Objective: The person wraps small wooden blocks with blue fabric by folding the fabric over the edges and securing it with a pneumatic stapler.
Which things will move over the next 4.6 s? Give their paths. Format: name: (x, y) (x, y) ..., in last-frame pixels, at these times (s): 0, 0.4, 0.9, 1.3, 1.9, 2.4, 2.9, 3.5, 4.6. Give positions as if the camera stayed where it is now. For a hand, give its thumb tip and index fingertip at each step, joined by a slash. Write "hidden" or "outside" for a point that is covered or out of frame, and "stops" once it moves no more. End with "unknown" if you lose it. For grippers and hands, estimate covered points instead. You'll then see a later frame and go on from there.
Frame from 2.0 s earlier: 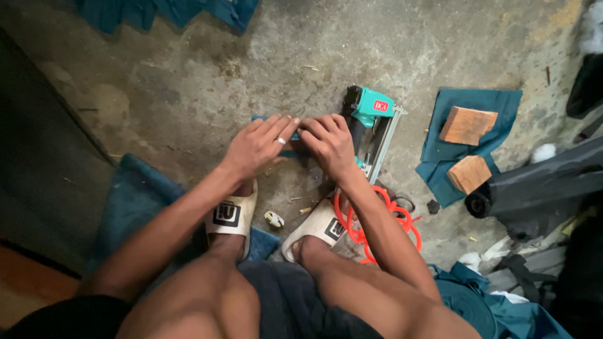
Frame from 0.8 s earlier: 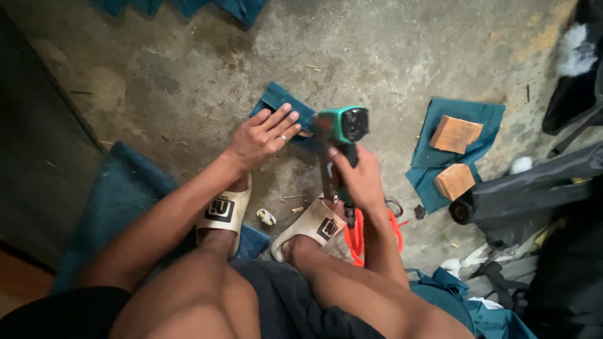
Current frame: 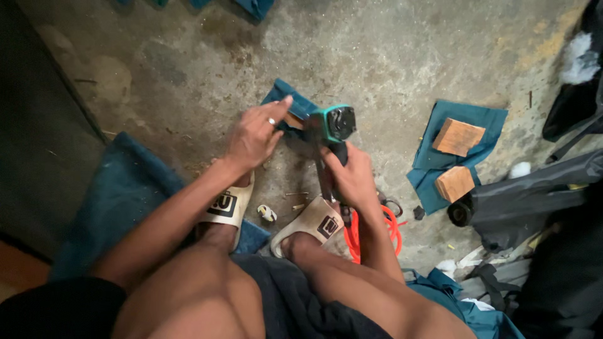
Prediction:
teal pneumatic stapler: (332, 146) (322, 139) (390, 125) (398, 133) (398, 133) (398, 133) (398, 133) (398, 133) (360, 144)
small block wrapped in blue fabric: (292, 115) (290, 113) (310, 121) (308, 121) (311, 141) (308, 148) (311, 146) (316, 133) (312, 117)
left hand: (282, 132)/(290, 94) (278, 135)/(284, 88) (295, 140)/(333, 99) (307, 151)/(296, 97) (289, 137)/(300, 124) (292, 152)/(307, 135) (295, 143)/(319, 140) (309, 133)/(335, 95) (300, 129)/(318, 112)
right hand: (324, 151)/(333, 159) (318, 146)/(321, 148) (363, 142)/(398, 111) (312, 147)/(318, 143) (330, 146)/(326, 130) (323, 153)/(319, 138) (325, 154)/(322, 142) (335, 116)/(333, 110) (355, 144)/(355, 153)

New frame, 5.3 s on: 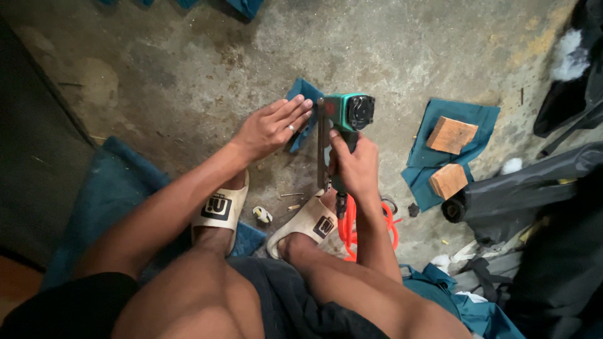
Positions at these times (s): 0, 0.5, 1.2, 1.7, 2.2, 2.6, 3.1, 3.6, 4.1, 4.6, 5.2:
teal pneumatic stapler: (343, 137) (328, 127) (369, 126) (376, 130) (376, 130) (376, 130) (376, 130) (376, 130) (376, 130) (372, 136) (336, 139)
small block wrapped in blue fabric: (301, 113) (295, 109) (295, 133) (308, 124) (304, 141) (298, 149) (303, 144) (305, 129) (302, 120) (299, 117) (297, 116)
left hand: (290, 126)/(307, 110) (287, 127)/(301, 114) (299, 131)/(295, 109) (288, 146)/(286, 124) (280, 137)/(295, 118) (283, 153)/(300, 135) (286, 142)/(311, 134) (285, 149)/(316, 101) (285, 133)/(305, 110) (285, 135)/(303, 113) (285, 134)/(300, 113)
right hand: (331, 132)/(334, 148) (322, 125)/(324, 138) (346, 142)/(371, 121) (316, 146)/(317, 135) (320, 153)/(321, 130) (315, 154)/(310, 140) (318, 148)/(316, 136) (323, 120)/(322, 113) (335, 148)/(333, 129) (378, 135)/(367, 150) (336, 136)/(332, 149)

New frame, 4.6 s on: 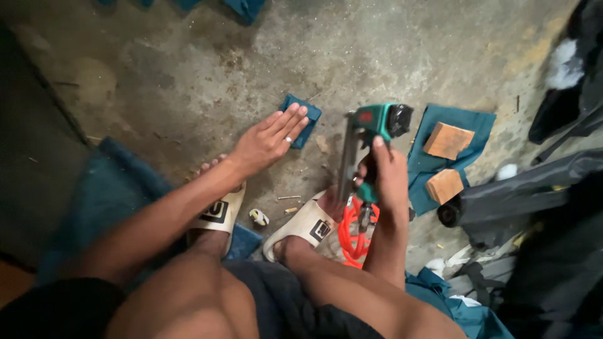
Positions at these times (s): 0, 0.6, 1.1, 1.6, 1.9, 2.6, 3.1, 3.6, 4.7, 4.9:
teal pneumatic stapler: (371, 141) (337, 143) (323, 133) (335, 146) (352, 157) (318, 162) stops
wooden block with dark marks: (449, 140) (449, 140) (449, 140) (449, 140) (449, 140) (449, 140) (460, 140) (381, 93) (398, 102) (398, 102)
square wooden block: hidden hidden hidden hidden hidden hidden hidden (432, 82) (258, 94) (254, 92)
blue fabric piece: (449, 141) (449, 141) (449, 141) (449, 141) (449, 141) (449, 141) (471, 133) (414, 76) (255, 93) (257, 91)
stack of blue fabric squares: hidden hidden hidden hidden hidden hidden hidden (436, 73) (261, 85) (249, 87)
left hand: (285, 138)/(302, 116) (285, 137)/(300, 116) (283, 143)/(289, 131) (287, 139)/(292, 132) (276, 138)/(296, 122) unknown
right hand: (378, 139)/(367, 154) (335, 140)/(331, 153) (323, 134)/(323, 150) (334, 146)/(330, 157) (346, 156)/(341, 164) (390, 158)/(402, 142) (454, 150)/(491, 136) (399, 111)/(416, 87) (307, 100)/(313, 92) (329, 118)/(334, 118)

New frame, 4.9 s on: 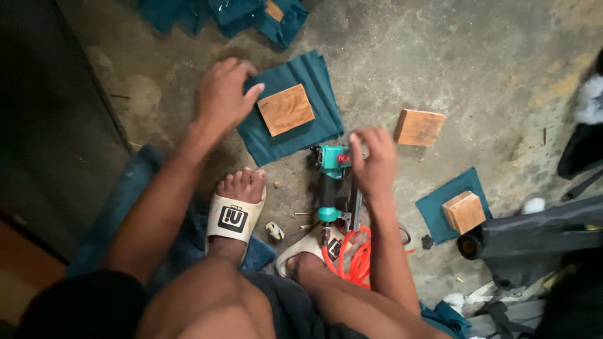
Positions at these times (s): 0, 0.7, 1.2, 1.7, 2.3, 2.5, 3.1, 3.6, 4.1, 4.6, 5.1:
teal pneumatic stapler: (334, 182) (339, 180) (342, 145) (318, 130) (306, 133) (289, 137) (336, 188) (344, 196) stops
square wooden block: (285, 109) (289, 116) (286, 121) (280, 125) (273, 127) (269, 128) (292, 120) (313, 138) (312, 139) (319, 136) (326, 127)
blue fabric piece: (287, 109) (285, 116) (282, 122) (278, 124) (276, 123) (274, 123) (292, 120) (319, 141) (321, 120) (319, 136) (326, 125)
left hand: (261, 88)/(252, 74) (285, 136)/(291, 97) (280, 144)/(280, 110) (279, 150)/(276, 111) (264, 150)/(256, 119) (260, 147)/(254, 123) (293, 129)/(283, 93) (313, 146)/(310, 114) (305, 137)/(298, 107) (302, 135)/(309, 131) (312, 146)/(335, 104)
right hand: (354, 137)/(358, 136) (323, 192)/(359, 167) (331, 151)/(337, 160) (304, 133)/(314, 136) (294, 136)/(301, 135) (282, 143)/(292, 142) (323, 204)/(350, 166) (341, 158)/(355, 120) (335, 151)/(338, 138) (344, 144)/(334, 131) (334, 128)/(341, 122)

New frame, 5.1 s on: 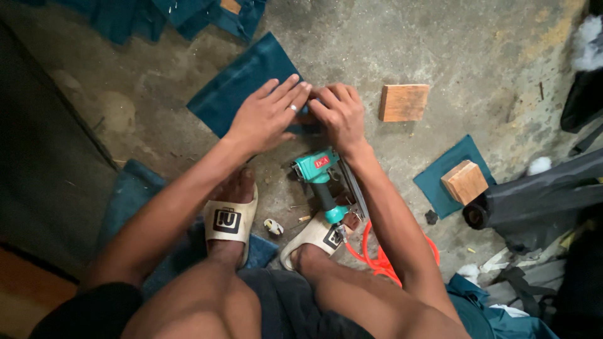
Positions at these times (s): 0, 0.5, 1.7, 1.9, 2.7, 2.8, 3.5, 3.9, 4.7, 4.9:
teal pneumatic stapler: (327, 183) (327, 183) (331, 137) (330, 140) (326, 157) (313, 171) (304, 192) stops
square wooden block: (301, 113) (299, 114) (291, 112) (291, 113) (293, 112) (292, 114) (317, 117) (319, 126) (313, 138) (313, 140)
blue fabric piece: (301, 111) (303, 108) (288, 103) (288, 104) (296, 106) (296, 109) (319, 112) (319, 126) (313, 138) (313, 141)
left hand: (290, 135)/(305, 88) (283, 125)/(299, 100) (281, 126)/(293, 108) (279, 128)/(292, 108) (276, 133)/(263, 81) (276, 133)/(278, 80) (307, 147)/(296, 87) (289, 122)/(302, 106) (298, 142)/(316, 124) (294, 133)/(320, 126)
right hand: (307, 114)/(313, 107) (324, 184)/(336, 160) (324, 134)/(329, 145) (322, 136)/(327, 150) (313, 165)/(326, 156) (311, 190)/(328, 156) (324, 132)/(325, 127) (334, 136)/(325, 121) (328, 146)/(324, 132) (328, 145)/(325, 131)

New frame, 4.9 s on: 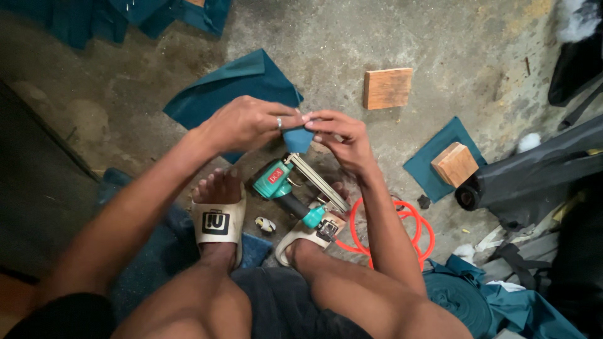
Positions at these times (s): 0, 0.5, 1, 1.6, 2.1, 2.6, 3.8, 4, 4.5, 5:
teal pneumatic stapler: (294, 189) (294, 189) (294, 189) (335, 180) (337, 125) (333, 127) (292, 193) (285, 196) (292, 193) (292, 193)
square wooden block: (298, 135) (299, 112) (300, 105) (297, 107) (294, 105) (293, 106) (296, 114) (294, 126) (312, 118) (307, 140)
blue fabric piece: (298, 137) (301, 112) (301, 101) (298, 102) (295, 102) (294, 103) (298, 113) (294, 126) (313, 115) (307, 140)
left hand: (278, 129)/(303, 121) (291, 118)/(316, 80) (285, 117)/(309, 94) (282, 119)/(300, 101) (282, 120)/(298, 102) (282, 120)/(296, 104) (300, 110)/(300, 79) (301, 124)/(297, 95) (295, 143)/(294, 123) (280, 141)/(296, 114)
right hand: (314, 139)/(309, 125) (322, 97)/(321, 92) (319, 169)/(307, 146) (327, 187)/(334, 187) (331, 120)/(337, 133) (325, 121)/(332, 133) (289, 217)/(296, 165) (283, 220)/(276, 172) (318, 136)/(319, 122) (325, 146)/(320, 124)

